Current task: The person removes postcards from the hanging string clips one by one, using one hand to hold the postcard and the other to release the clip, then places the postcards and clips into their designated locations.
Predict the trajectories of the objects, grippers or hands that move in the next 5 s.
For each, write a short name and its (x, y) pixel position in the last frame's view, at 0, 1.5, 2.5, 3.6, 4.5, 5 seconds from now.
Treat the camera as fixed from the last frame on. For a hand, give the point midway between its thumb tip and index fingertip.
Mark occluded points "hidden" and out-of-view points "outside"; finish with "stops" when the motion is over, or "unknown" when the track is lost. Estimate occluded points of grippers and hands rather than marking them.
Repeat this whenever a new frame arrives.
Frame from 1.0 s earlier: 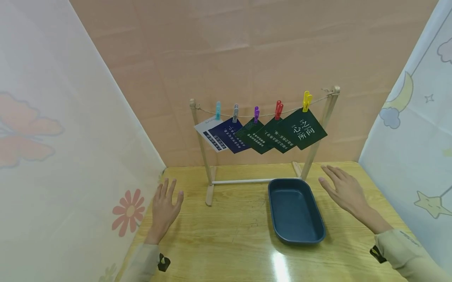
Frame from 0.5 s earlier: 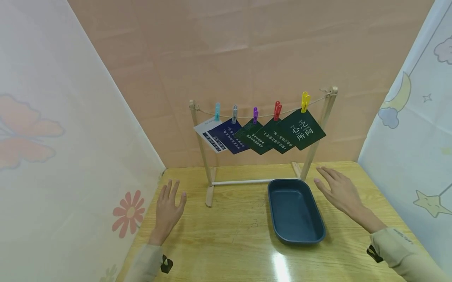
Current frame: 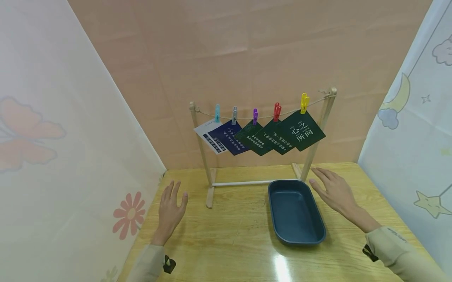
left hand: (185, 190) (199, 188) (204, 184) (206, 177) (209, 174) (215, 171)
right hand: (318, 176) (297, 171) (282, 160) (269, 150) (259, 137) (249, 129)

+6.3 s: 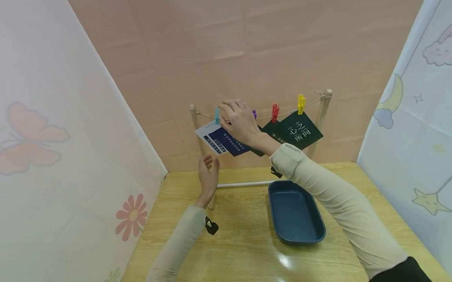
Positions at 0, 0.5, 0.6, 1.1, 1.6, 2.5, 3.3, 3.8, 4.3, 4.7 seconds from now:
white postcard with navy stripes: (212, 137) (212, 137) (212, 137) (212, 141) (212, 142) (212, 143) stops

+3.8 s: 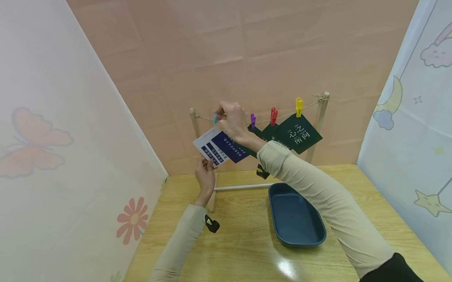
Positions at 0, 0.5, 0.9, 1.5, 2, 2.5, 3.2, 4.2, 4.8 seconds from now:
white postcard with navy stripes: (210, 148) (210, 148) (210, 149) (212, 152) (213, 153) (214, 155) (216, 161) stops
light blue clothespin: (215, 119) (214, 119) (216, 121) (219, 125) (221, 128) (222, 137) (229, 145) (235, 152) (236, 153)
left hand: (213, 160) (213, 160) (212, 161) (214, 164) (214, 165) (214, 167) (216, 172) stops
right hand: (222, 115) (217, 117) (217, 120) (220, 126) (223, 128) (226, 136) (234, 144) (237, 150) (237, 155)

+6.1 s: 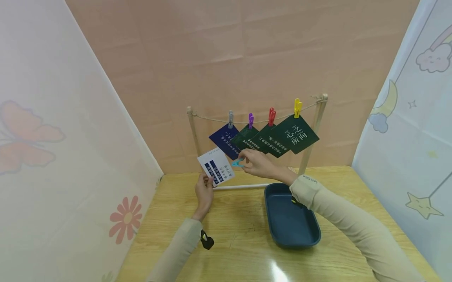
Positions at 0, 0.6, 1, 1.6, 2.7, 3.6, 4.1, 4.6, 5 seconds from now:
white postcard with navy stripes: (216, 167) (216, 169) (217, 171) (219, 174) (224, 183) (229, 190) (232, 195) (236, 201) (236, 206)
light blue clothespin: (237, 164) (238, 167) (241, 171) (248, 174) (257, 183) (264, 188) (269, 191) (275, 195) (279, 198)
left hand: (214, 178) (214, 180) (215, 183) (217, 186) (221, 195) (225, 202) (227, 205) (230, 211) (230, 216)
right hand: (243, 165) (243, 167) (248, 171) (254, 175) (264, 185) (271, 191) (276, 195) (283, 199) (287, 202)

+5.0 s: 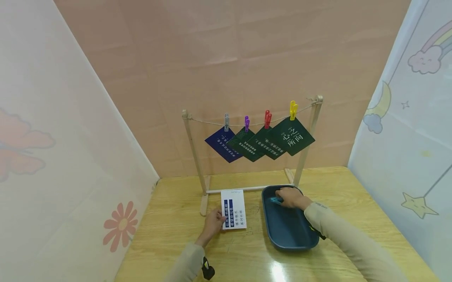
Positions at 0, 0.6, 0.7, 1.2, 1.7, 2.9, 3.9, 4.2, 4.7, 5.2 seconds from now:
white postcard with navy stripes: (234, 209) (234, 214) (234, 215) (236, 221) (238, 227) stops
left hand: (228, 219) (228, 224) (228, 225) (230, 230) (232, 237) (231, 235) (230, 234) (230, 231) (232, 222) (232, 211)

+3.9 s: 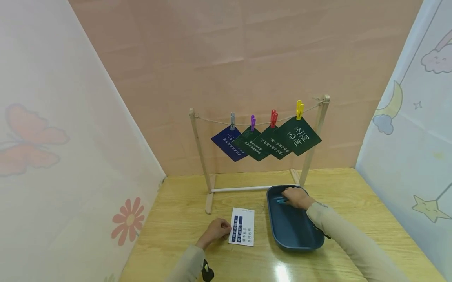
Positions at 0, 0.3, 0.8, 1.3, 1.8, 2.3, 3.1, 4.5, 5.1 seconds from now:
left hand: (234, 233) (234, 230) (236, 221) (236, 210) (235, 204) (235, 201) (236, 196) (237, 179) (237, 172)
right hand: (290, 205) (291, 201) (289, 200) (287, 198) (285, 192) (281, 187) (277, 179) (261, 160) (252, 144)

